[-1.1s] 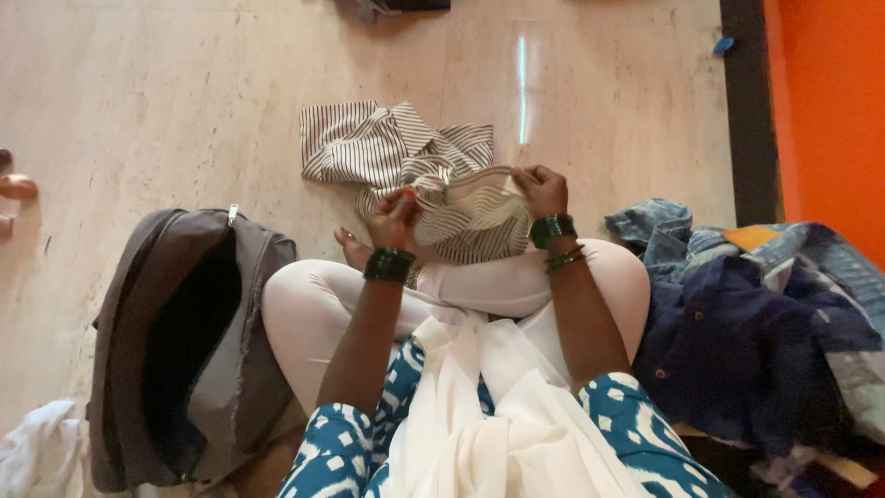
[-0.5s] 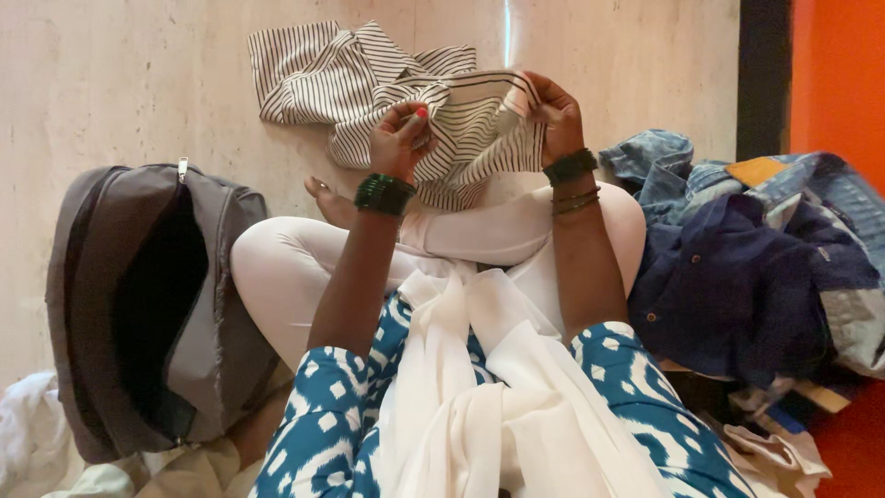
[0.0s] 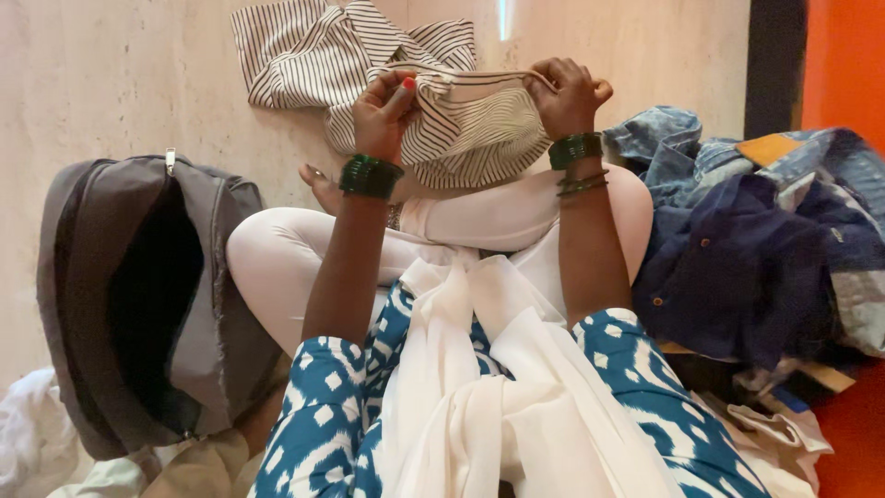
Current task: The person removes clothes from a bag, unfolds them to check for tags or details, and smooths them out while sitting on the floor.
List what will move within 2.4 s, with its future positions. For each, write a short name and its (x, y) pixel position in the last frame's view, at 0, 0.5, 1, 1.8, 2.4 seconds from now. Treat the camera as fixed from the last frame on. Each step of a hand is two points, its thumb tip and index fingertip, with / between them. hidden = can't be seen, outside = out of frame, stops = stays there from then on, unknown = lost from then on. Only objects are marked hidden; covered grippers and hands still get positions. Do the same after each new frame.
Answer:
black and white striped garment: (401, 94) (381, 95) (388, 100) (385, 107) (380, 95)
left hand: (410, 84)/(411, 77) (423, 78)/(427, 72) (457, 93)/(457, 92) (464, 94)/(465, 93) (463, 94)/(458, 87)
right hand: (525, 84)/(532, 78) (507, 99)/(518, 94) (522, 66)/(520, 68) (481, 94)/(483, 90) (478, 96)/(481, 91)

